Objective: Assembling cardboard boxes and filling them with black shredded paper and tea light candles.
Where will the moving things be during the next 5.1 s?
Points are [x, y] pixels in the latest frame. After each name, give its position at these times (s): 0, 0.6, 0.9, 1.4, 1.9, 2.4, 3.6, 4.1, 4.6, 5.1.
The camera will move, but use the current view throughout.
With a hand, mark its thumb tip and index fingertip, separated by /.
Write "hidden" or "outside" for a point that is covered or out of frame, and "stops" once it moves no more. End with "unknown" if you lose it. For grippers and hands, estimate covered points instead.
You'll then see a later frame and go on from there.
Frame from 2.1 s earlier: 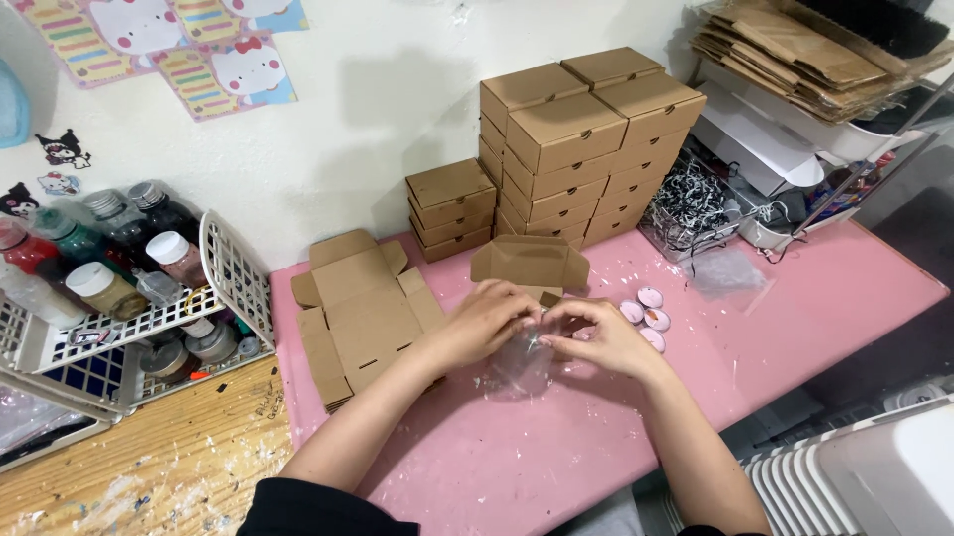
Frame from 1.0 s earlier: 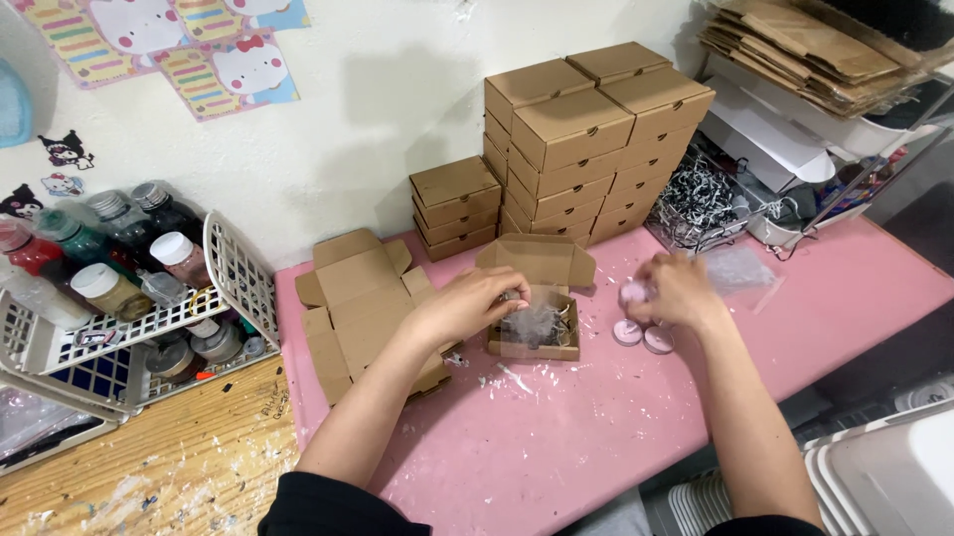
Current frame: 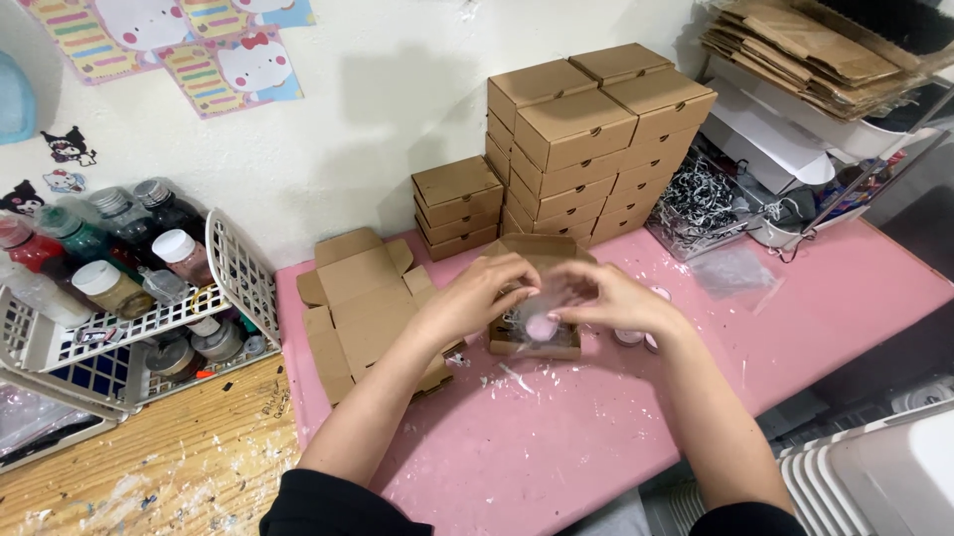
brown cardboard box with paper filling: [537, 331] [537, 331] [537, 331] [553, 333] [570, 347] [556, 348] [531, 324] [527, 304] [520, 315] [516, 314]
small clear plastic bag: [537, 320] [532, 314] [535, 310] [549, 286] [541, 291] [543, 277] [521, 317] [521, 317] hidden hidden
pink tea light candle: [541, 326] [550, 319] [554, 317] [570, 297] [560, 301] [558, 285] [538, 317] [538, 317] hidden hidden
left hand: [537, 302]/[533, 294] [471, 278]/[478, 272] [481, 298]/[489, 296] [496, 308]/[504, 301] [510, 330]/[512, 320] [518, 305]/[523, 300] [519, 374]/[491, 294] [515, 347]/[466, 269] [509, 343]/[464, 290] [498, 335]/[477, 305]
right hand: [559, 313]/[548, 284] [540, 309]/[531, 291] [549, 308]/[540, 288] [571, 280]/[566, 262] [558, 285]/[552, 269] [563, 271]/[561, 256] [569, 299]/[558, 295] [562, 300]/[558, 281] [555, 308]/[552, 278] [547, 332]/[538, 305]

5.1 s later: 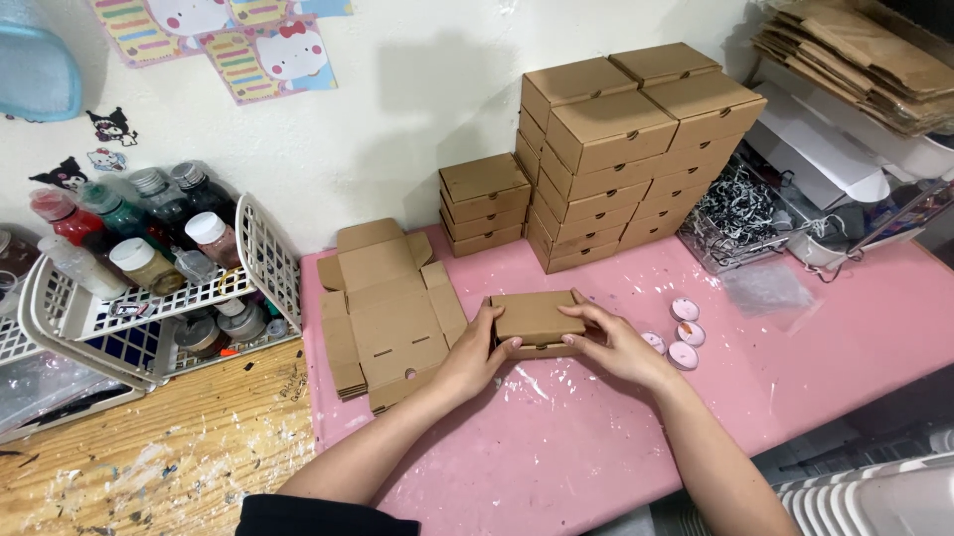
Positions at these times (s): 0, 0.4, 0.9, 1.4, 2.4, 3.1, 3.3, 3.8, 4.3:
brown cardboard box with paper filling: [535, 322] [536, 320] [481, 172] [488, 165] stops
foldable cardboard box blank: [389, 308] [389, 308] [389, 308] [389, 308] [387, 321] [387, 323] [396, 322] [561, 331] [603, 312]
left hand: [515, 339]/[495, 307] [522, 360]/[509, 296] [481, 206]/[428, 154] [459, 174]/[433, 182] [446, 335]/[440, 332] [424, 305]/[419, 310] [397, 289]/[390, 282] [595, 400]/[594, 373] [516, 423]/[481, 264]
right hand: [566, 341]/[559, 311] [561, 355]/[555, 307] [574, 329]/[574, 291] [569, 328]/[568, 298] [487, 393]/[470, 351] [483, 390]/[468, 355] [475, 401]/[475, 336] [598, 394]/[607, 308] [671, 361]/[641, 289]

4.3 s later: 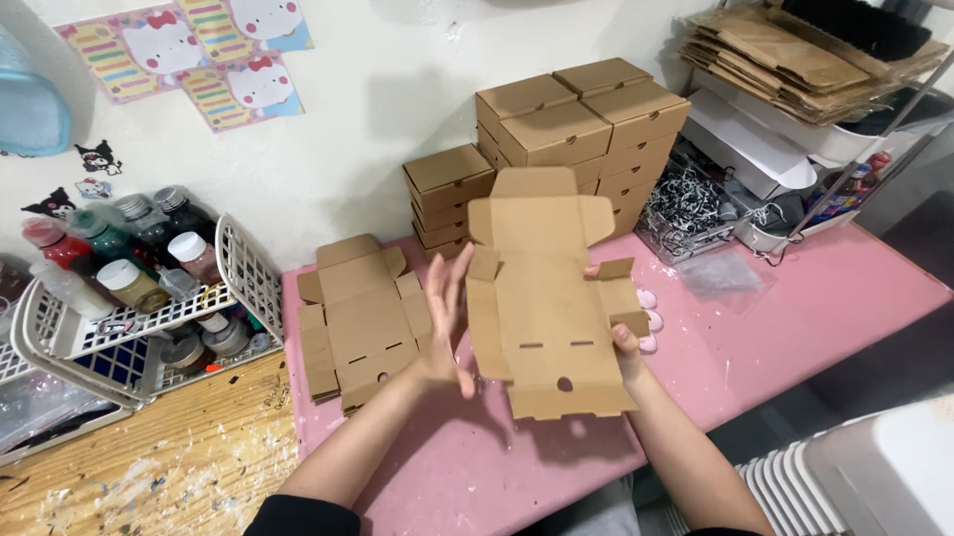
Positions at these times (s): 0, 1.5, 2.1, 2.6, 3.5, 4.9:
foldable cardboard box blank: [549, 295] [509, 284] [500, 293] [479, 321] stops
left hand: [469, 398]/[433, 257] [493, 349]/[480, 310] [471, 349]/[460, 308] [462, 335]/[423, 286] [509, 162]/[489, 145] [678, 210]/[681, 216]
right hand: [612, 335]/[587, 275] [538, 341]/[555, 270] [517, 340]/[515, 316] [542, 309]/[548, 278] [661, 126]/[657, 118] [746, 141]/[744, 131]

